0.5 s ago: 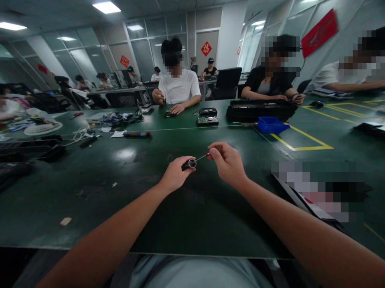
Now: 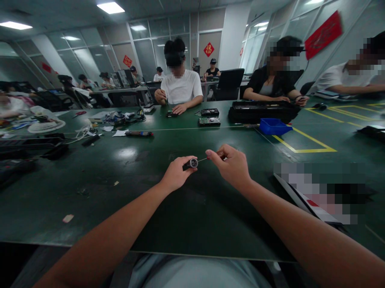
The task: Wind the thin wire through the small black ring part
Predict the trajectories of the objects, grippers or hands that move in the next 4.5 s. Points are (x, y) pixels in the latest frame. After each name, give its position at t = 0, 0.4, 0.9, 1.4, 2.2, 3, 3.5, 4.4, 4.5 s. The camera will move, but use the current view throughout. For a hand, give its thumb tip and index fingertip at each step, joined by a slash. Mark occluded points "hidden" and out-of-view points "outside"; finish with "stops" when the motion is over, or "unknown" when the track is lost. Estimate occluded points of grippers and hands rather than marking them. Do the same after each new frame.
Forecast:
right hand: (207, 151)/(217, 161) (205, 157)/(211, 161) (206, 157)/(203, 160) (209, 155)/(206, 155) (219, 143)/(214, 149) (210, 155)/(207, 155) (210, 155)/(205, 154) (220, 142)/(216, 148) (219, 142)/(215, 148)

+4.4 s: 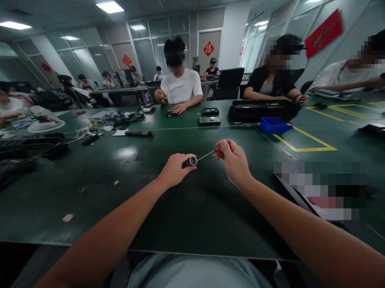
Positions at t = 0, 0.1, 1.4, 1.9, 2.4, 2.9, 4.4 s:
right hand: (220, 140)/(216, 146) (219, 141)/(216, 146) (211, 150)/(208, 151) (221, 140)/(217, 147) (215, 144)/(212, 149) (208, 148)/(215, 159) (219, 142)/(216, 146)

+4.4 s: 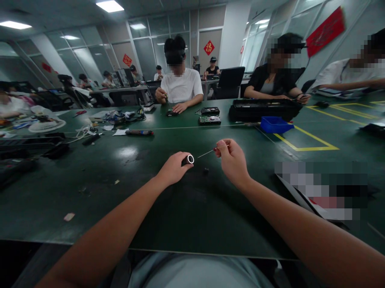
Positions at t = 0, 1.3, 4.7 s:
black cylindrical part with silver ring: (188, 160) (202, 166) hidden
left hand: (192, 165)/(192, 159) (208, 170)/(207, 166) (48, 155)/(43, 153)
right hand: (219, 141)/(217, 145) (216, 145)/(212, 143) (211, 148)/(208, 148)

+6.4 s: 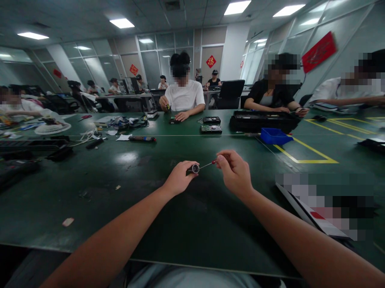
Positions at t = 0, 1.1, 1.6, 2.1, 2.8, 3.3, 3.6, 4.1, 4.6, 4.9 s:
small round black insert: hidden hidden hidden hidden hidden hidden hidden hidden (198, 169) (213, 180)
right hand: (219, 156)/(216, 157) (215, 158)/(211, 164) (215, 158)/(211, 161) (220, 152)/(215, 156) (220, 154)/(216, 157) (212, 156)/(217, 167) (214, 160)/(210, 159) (215, 159)/(210, 160) (221, 152)/(219, 157) (222, 152)/(219, 156)

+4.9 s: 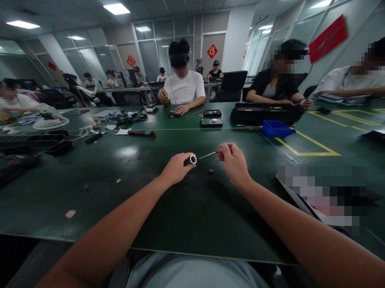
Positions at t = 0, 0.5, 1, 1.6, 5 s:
black cylindrical part with silver ring: (191, 160) (199, 161) (199, 163) (199, 165) hidden
left hand: (195, 165)/(196, 158) (209, 166)/(204, 160) (216, 177)/(217, 171) (207, 173)/(208, 169) unknown

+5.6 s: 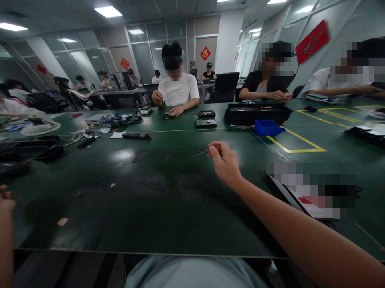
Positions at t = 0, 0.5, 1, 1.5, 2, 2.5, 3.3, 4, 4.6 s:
small red-handled screwdriver: (205, 152) (210, 162) (211, 158) (203, 157) (204, 157) (203, 154) (203, 156) stops
black cylindrical part with silver ring: hidden (81, 148) (174, 155) (190, 169) (187, 164) stops
right hand: (210, 147)/(208, 148) (210, 147)/(207, 146) (202, 158)/(203, 148) (205, 154)/(201, 148) (207, 150)/(206, 150) (209, 149)/(207, 147) (204, 151)/(209, 157) (206, 152)/(203, 155) (207, 150)/(203, 148)

